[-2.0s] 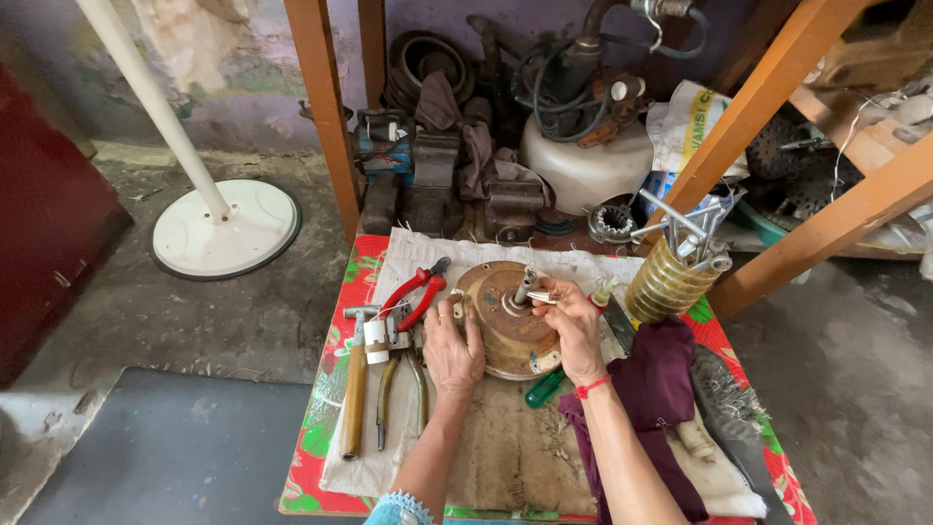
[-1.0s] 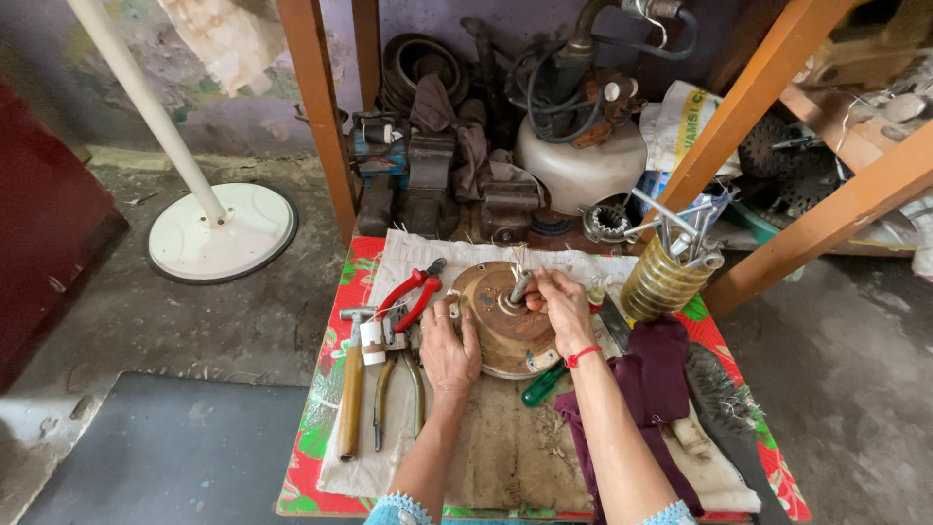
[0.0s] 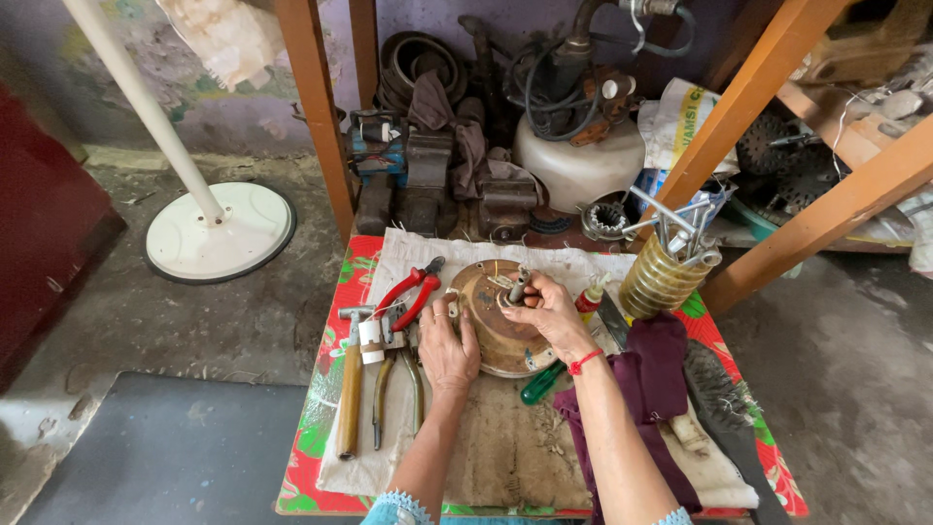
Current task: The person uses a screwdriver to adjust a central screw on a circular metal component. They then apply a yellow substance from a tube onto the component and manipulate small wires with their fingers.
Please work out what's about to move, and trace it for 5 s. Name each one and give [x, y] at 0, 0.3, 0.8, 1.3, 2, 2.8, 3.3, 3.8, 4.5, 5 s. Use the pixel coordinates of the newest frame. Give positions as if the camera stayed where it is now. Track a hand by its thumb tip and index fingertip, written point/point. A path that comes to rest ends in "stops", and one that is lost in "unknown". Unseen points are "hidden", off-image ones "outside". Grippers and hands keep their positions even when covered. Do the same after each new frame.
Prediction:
bunch of thin motor lead wires: [501, 279] [503, 283] [506, 297] [493, 287] [493, 290] [491, 290] [493, 284] [493, 285] [504, 287] [504, 288]
left hand: [464, 311]/[453, 296] [465, 312]/[454, 297] [488, 319]/[459, 282] [505, 299]/[504, 281] [500, 299]/[499, 289] [499, 293]/[499, 288] [498, 286]/[497, 288] [496, 288]/[494, 285] [494, 299]/[501, 288] [494, 305]/[500, 291]
right hand: [505, 311]/[506, 281] [501, 313]/[506, 287] [528, 317]/[544, 283] [553, 312]/[555, 289] stops

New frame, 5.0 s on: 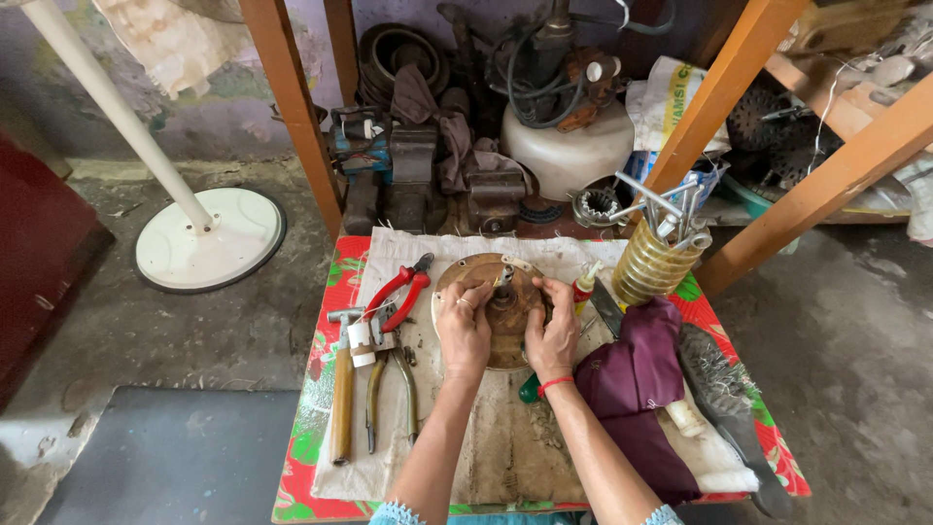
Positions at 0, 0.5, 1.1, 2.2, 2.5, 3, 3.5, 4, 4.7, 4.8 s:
left hand: [482, 300]/[488, 286] [480, 302]/[487, 283] [479, 297]/[490, 282] [486, 281]/[481, 288] [488, 284]/[481, 292] [493, 288]/[487, 288] [493, 288]/[485, 287] [495, 288]/[489, 284] [473, 286]/[471, 297] [467, 284]/[466, 294]

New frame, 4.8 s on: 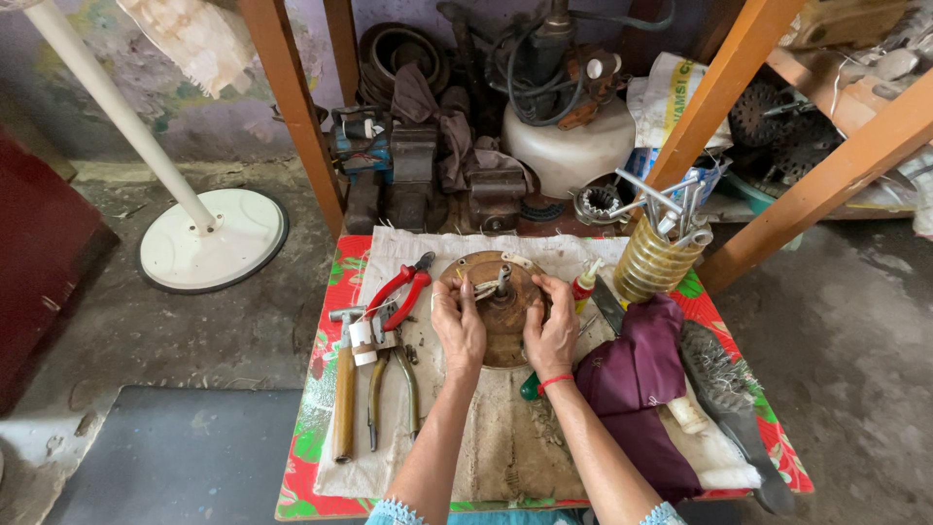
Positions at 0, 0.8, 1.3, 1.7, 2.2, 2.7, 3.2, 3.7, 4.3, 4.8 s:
left hand: [465, 280]/[465, 290] [506, 292]/[488, 271] [484, 280]/[479, 283] [490, 294]/[472, 269] [484, 292]/[483, 285] [487, 281]/[477, 284] [506, 292]/[491, 281] [479, 297]/[479, 291] [420, 320]/[423, 335] [427, 342]/[423, 344]

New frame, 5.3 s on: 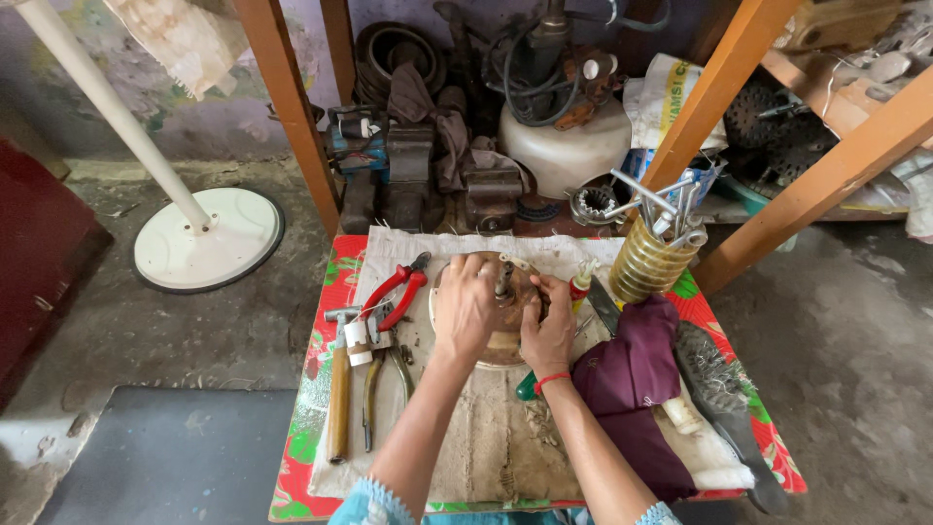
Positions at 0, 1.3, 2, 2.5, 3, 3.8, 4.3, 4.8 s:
left hand: [486, 283]/[490, 265] [464, 281]/[462, 287] [486, 285]/[480, 269] [452, 285]/[459, 290] [427, 334]/[422, 332] [460, 271]/[461, 271] [478, 282]/[487, 283] [489, 284]/[487, 292]

